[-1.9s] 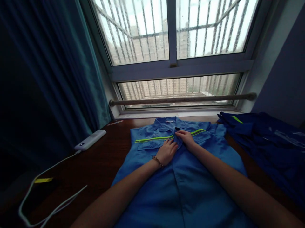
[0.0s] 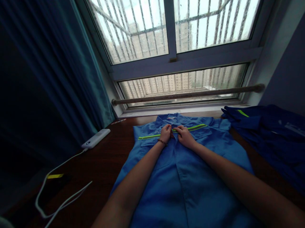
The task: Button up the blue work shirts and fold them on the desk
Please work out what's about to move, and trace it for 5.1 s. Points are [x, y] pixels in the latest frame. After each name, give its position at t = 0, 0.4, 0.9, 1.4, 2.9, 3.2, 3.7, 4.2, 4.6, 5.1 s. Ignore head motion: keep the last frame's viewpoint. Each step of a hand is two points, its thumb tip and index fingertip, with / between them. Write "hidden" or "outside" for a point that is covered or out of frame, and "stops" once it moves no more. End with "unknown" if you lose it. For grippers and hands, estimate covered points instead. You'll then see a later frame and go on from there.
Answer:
left hand: [172, 125]/[173, 128] [175, 127]/[176, 127] [175, 132]/[174, 130] [175, 130]/[173, 129] [173, 130]/[171, 128] [172, 130]/[169, 128] [174, 133]/[169, 128] stops
right hand: [180, 134]/[173, 128] [177, 135]/[174, 130] [182, 126]/[180, 126] [178, 128]/[176, 130] [175, 135]/[172, 131] [176, 134]/[172, 132] [178, 134]/[174, 129] stops

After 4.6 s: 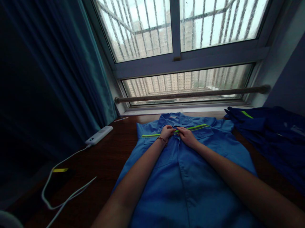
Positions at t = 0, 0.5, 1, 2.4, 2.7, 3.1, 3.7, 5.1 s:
light blue work shirt with neon stripe: [180, 161] [180, 162] [180, 162] [186, 165] [185, 163] [185, 160] [186, 163] [184, 164]
right hand: [180, 133]/[174, 128] [181, 133]/[174, 128] [181, 134]/[175, 128] [183, 139]/[183, 144] [181, 139]/[186, 145] [183, 139]/[187, 148] [184, 144]/[180, 144] [181, 147]/[181, 146]

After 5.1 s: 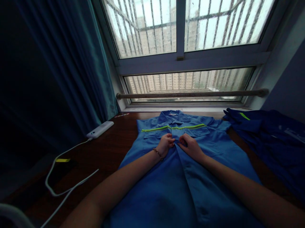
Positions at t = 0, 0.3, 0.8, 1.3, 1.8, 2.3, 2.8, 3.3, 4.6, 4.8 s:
left hand: [176, 141]/[174, 137] [177, 139]/[173, 136] [177, 138]/[172, 136] [179, 140]/[173, 135] [179, 139]/[175, 133] [177, 132]/[176, 129] [181, 142]/[178, 133] [182, 151]/[182, 151] [184, 149]/[178, 150] [184, 147]/[177, 147]
right hand: [180, 144]/[180, 143] [180, 143]/[180, 142] [181, 142]/[176, 138] [180, 142]/[177, 137] [177, 151]/[180, 153] [178, 157]/[177, 159] [192, 141]/[187, 141] [184, 148]/[185, 147] [182, 152]/[183, 150] [182, 153]/[184, 151]

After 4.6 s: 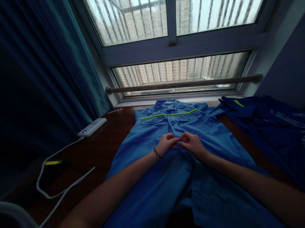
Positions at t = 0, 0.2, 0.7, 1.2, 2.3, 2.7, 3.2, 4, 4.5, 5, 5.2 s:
left hand: [181, 140]/[175, 141] [181, 139]/[174, 139] [180, 137]/[173, 135] [182, 143]/[177, 135] [180, 143]/[179, 139] [172, 158]/[172, 158] [181, 168]/[178, 173] [185, 166]/[188, 166] [182, 157]/[178, 152] [185, 156]/[180, 150] [185, 157]/[180, 151]
right hand: [179, 143]/[180, 141] [179, 144]/[181, 142] [177, 140]/[182, 144] [180, 136]/[185, 145] [183, 163]/[186, 158] [191, 146]/[194, 147] [194, 142]/[193, 145] [187, 158]/[181, 158] [186, 161]/[182, 161] [182, 164]/[182, 165] [186, 159]/[185, 156]

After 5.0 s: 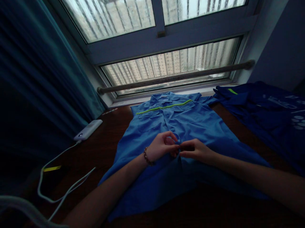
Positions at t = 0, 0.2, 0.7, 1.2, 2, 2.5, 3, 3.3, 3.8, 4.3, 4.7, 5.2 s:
light blue work shirt with neon stripe: [174, 137] [174, 138] [174, 138] [174, 138] [174, 138] [173, 138] [174, 139] [174, 139] [174, 138] [172, 136] [171, 125] [171, 127]
left hand: [182, 147]/[177, 142] [182, 148]/[177, 143] [177, 148]/[175, 146] [176, 148]/[176, 147] [179, 143]/[178, 147] [181, 145]/[173, 145] [178, 146]/[172, 141] [177, 149]/[173, 143] [182, 155]/[175, 145] [176, 143]/[174, 140] [172, 130]/[170, 126] [184, 151]/[184, 150]
right hand: [179, 155]/[180, 155] [183, 149]/[182, 147] [185, 140]/[181, 144] [183, 146]/[179, 146] [181, 149]/[180, 149] [182, 152]/[180, 151] [182, 148]/[183, 146] [181, 148]/[181, 146] [181, 144]/[183, 147] [183, 171]/[185, 168] [182, 147]/[182, 145] [189, 134]/[188, 134]

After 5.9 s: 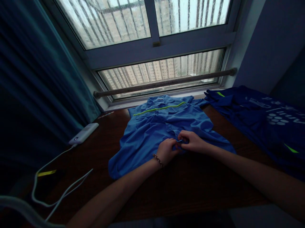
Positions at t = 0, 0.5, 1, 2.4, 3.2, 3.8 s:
left hand: [182, 150]/[179, 149] [181, 148]/[179, 147] [181, 147]/[175, 145] [181, 146]/[175, 144] [177, 140]/[171, 140] [178, 140]/[172, 138]

